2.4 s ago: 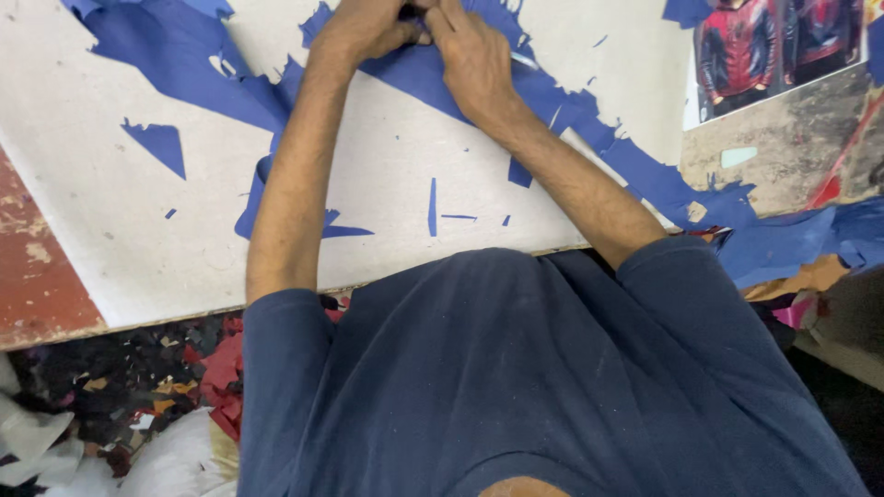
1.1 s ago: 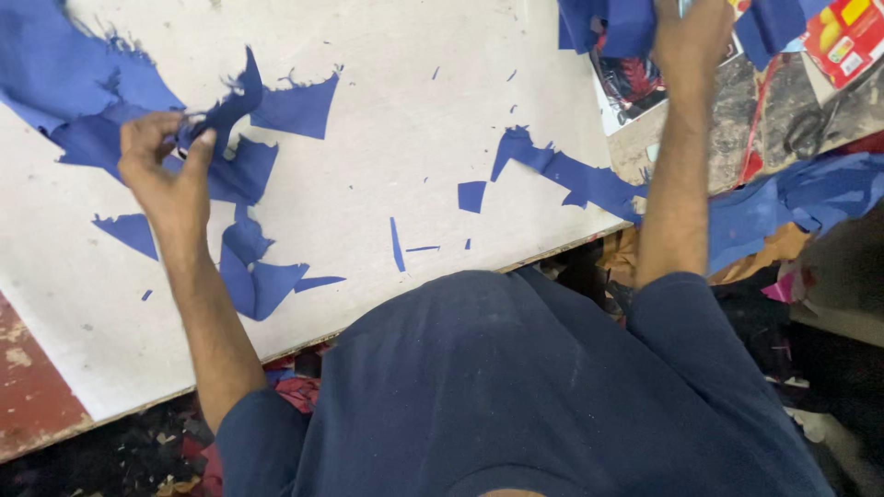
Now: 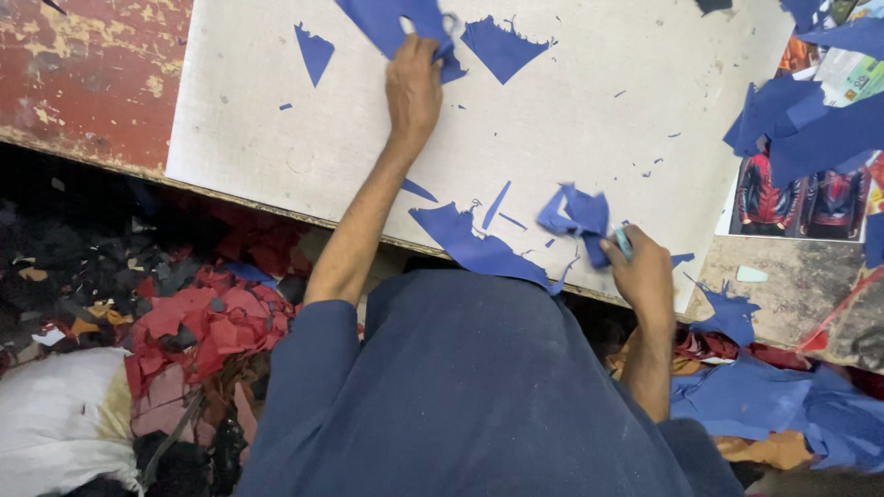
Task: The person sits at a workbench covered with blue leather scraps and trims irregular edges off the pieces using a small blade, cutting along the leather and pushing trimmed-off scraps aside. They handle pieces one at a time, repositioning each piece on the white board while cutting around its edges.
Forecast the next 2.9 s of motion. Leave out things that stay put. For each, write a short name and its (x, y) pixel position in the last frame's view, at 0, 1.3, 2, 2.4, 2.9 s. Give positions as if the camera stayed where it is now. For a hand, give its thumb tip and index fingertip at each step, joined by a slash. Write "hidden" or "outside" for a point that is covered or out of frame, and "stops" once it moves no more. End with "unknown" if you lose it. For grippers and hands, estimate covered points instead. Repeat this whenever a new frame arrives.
teal craft knife: (623, 243) (614, 202) (559, 222) (659, 249) (485, 167)
ragged blue leather piece: (394, 21) (440, 127) (438, 127) (474, 72) (418, 88)
blue leather scrap with hole: hidden (563, 225) (521, 205) (611, 167) (543, 177)
crumpled blue leather scrap: (577, 217) hidden (612, 275) stops
left hand: (443, 53)/(440, 38) (416, 80)/(401, 69) (443, 120)/(427, 110) (448, 17)/(465, 17) (450, 202)/(450, 126)
right hand: (601, 241)/(616, 239) (602, 200)/(600, 196) (560, 226)/(558, 215) (637, 175)/(627, 178) (481, 179)/(489, 168)

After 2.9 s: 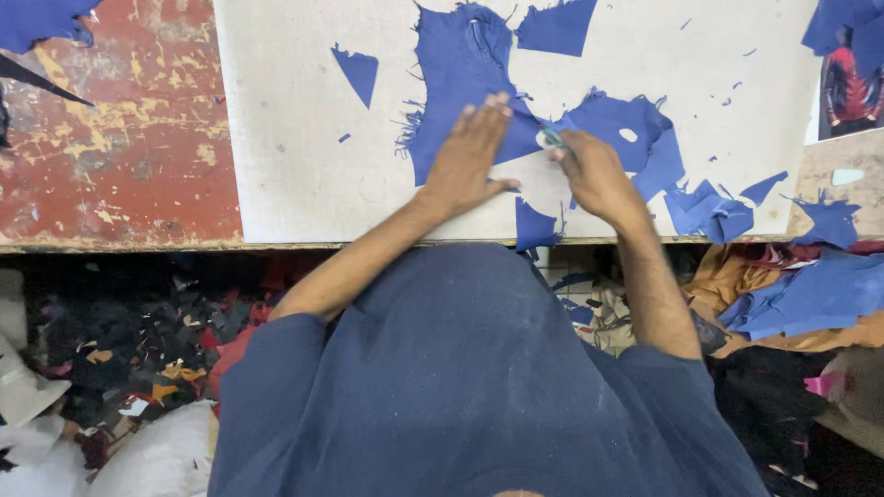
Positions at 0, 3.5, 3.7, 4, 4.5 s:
teal craft knife: (554, 139) (602, 265) (646, 305) (747, 309) (752, 153)
ragged blue leather piece: (463, 76) (742, 97) hidden hidden hidden
blue leather scrap with hole: (622, 134) (584, 220) (601, 254) (730, 312) (696, 213)
left hand: (523, 185)/(504, 105) (752, 51)/(742, 31) (651, 16)/outside (506, 65)/(506, 48) (627, 242)/(648, 238)
right hand: (554, 153)/(556, 139) (588, 269)/(591, 257) (632, 312)/(631, 318) (734, 312)/(739, 311) (736, 163)/(735, 148)

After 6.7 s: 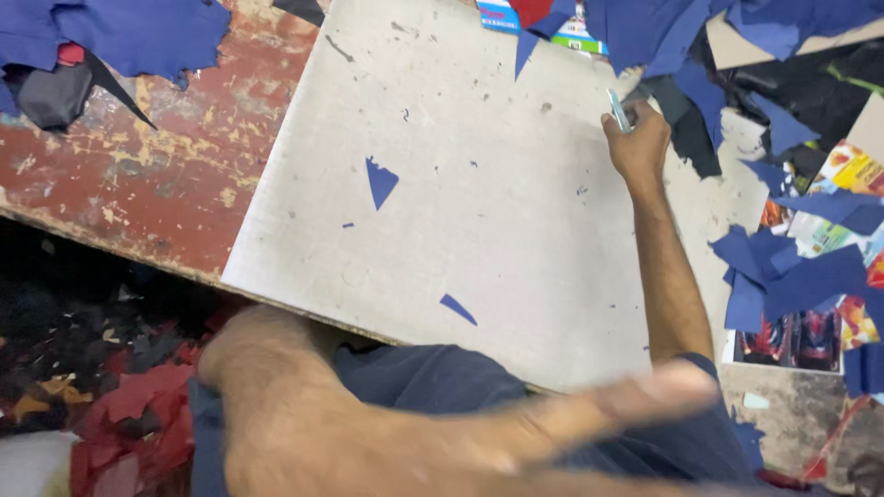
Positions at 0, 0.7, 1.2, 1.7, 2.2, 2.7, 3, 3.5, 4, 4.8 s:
teal craft knife: (619, 112) (434, 125) (480, 141) outside (416, 235) (669, 34) (674, 217) (604, 338) (564, 397) (478, 91)
large blue leather piece: (642, 28) (642, 28) (642, 28) (642, 28) (642, 28) (636, 18) (577, 147) (542, 266) (526, 297) (364, 310)
small blue leather triangle: (380, 182) (337, 221) hidden hidden hidden hidden hidden hidden hidden hidden
curved blue leather scrap: hidden (261, 196) (212, 231) hidden hidden hidden hidden hidden hidden hidden
narrow blue leather offcut: hidden hidden (498, 94) (319, 206) (358, 166) hidden hidden hidden hidden hidden
left hand: outside (323, 205)/(321, 202) (317, 186)/(286, 163) (334, 207)/(327, 177) (347, 199)/(343, 184) (179, 211)/(141, 197) (216, 173)/(198, 153) (490, 187)/(500, 156) (497, 199)/(489, 191) (259, 428)/(274, 417)
right hand: (609, 113)/(622, 106) (453, 114)/(447, 85) (522, 137)/(505, 123) outside (428, 225)/(406, 209) (643, 39)/(659, 21) (639, 189)/(652, 184) (597, 335)/(613, 333) (553, 398)/(547, 402) (464, 95)/(478, 82)

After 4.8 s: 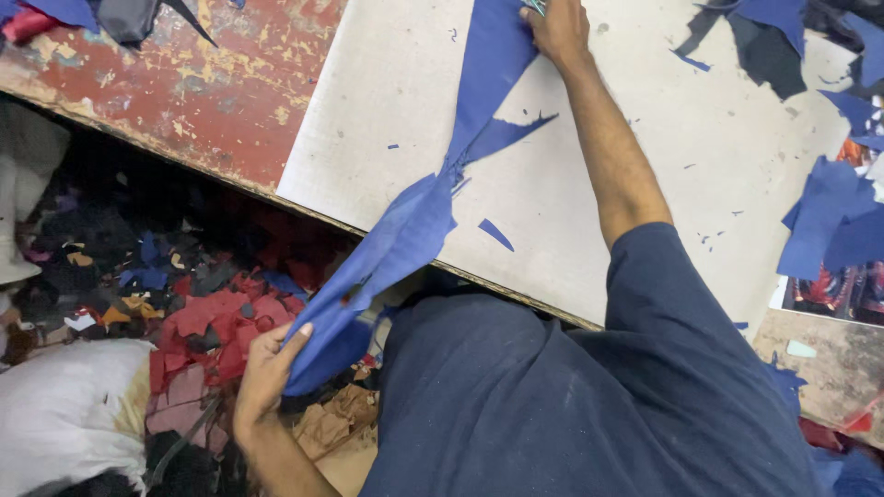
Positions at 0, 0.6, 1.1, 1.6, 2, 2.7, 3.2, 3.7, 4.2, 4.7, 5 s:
teal craft knife: (533, 7) (739, 104) (639, 285) (650, 317) (638, 274) (612, 254) (682, 398) (651, 289) (689, 225) (713, 185) (584, 254)
large blue leather piece: (407, 228) outside (487, 83) (494, 90) (543, 113) (495, 84) (509, 98) (412, 107) (368, 104) (504, 118) (486, 71)
angled blue leather strip: hidden hidden hidden hidden hidden hidden (590, 249) (596, 242) (596, 242) (596, 242) (588, 222)
right hand: (518, 12)/outside (709, 94)/(723, 74) (628, 281)/(650, 281) (640, 318)/(649, 304) (636, 279)/(644, 271) (574, 213)/(577, 202) (647, 332)/(646, 317) (595, 317)/(590, 312) (620, 217)/(613, 212) (648, 154)/(649, 166) (580, 256)/(599, 249)

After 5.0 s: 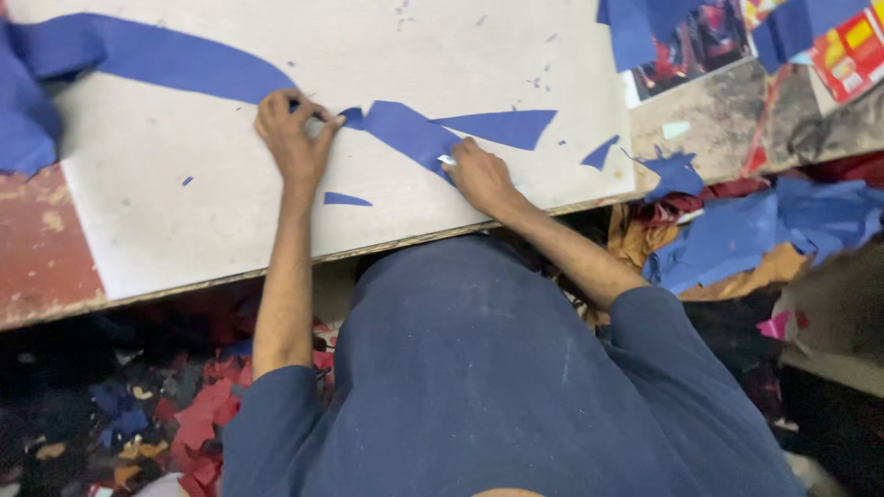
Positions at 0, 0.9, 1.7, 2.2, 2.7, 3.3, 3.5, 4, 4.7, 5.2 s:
teal craft knife: (446, 160) (550, 125) (456, 153) (434, 185) (500, 158) (515, 180) (486, 176) (436, 148) (369, 111) (350, 159)
large blue leather piece: (138, 52) (283, 185) (258, 170) (185, 259) (273, 159) (283, 164) (284, 166) (289, 168) (297, 183) (289, 179)
pointed blue leather offcut: (507, 127) (519, 142) (512, 135) stops
left hand: (344, 124)/(325, 120) (510, 205)/(513, 182) (295, 137)/(266, 110) (105, 314)/(82, 307) (265, 69)/(250, 39) (458, 235)/(467, 179) (453, 171)/(464, 160) (482, 160)/(472, 145) (359, 104)/(354, 77) (350, 100)/(345, 71)
right hand: (443, 164)/(457, 146) (530, 134)/(538, 121) (451, 157)/(469, 150) (401, 177)/(417, 168) (474, 168)/(489, 164) (514, 192)/(512, 194) (482, 184)/(484, 194) (469, 216)/(482, 210) (362, 129)/(368, 129) (360, 178)/(364, 178)

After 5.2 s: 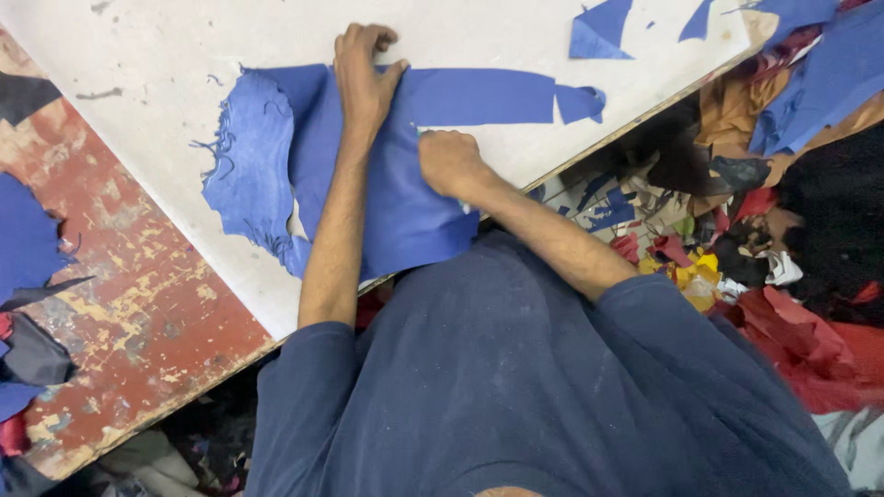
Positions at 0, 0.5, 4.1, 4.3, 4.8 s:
teal craft knife: (418, 130) outside (585, 169) (658, 119) outside
large blue leather piece: (373, 173) (362, 159) hidden (400, 52) (425, 60)
left hand: (401, 68)/(389, 38) (382, 189)/(351, 186) unknown
right hand: (435, 146)/(437, 144) (533, 6)/(543, 5) (581, 169)/(572, 163) (653, 127)/(649, 117) outside

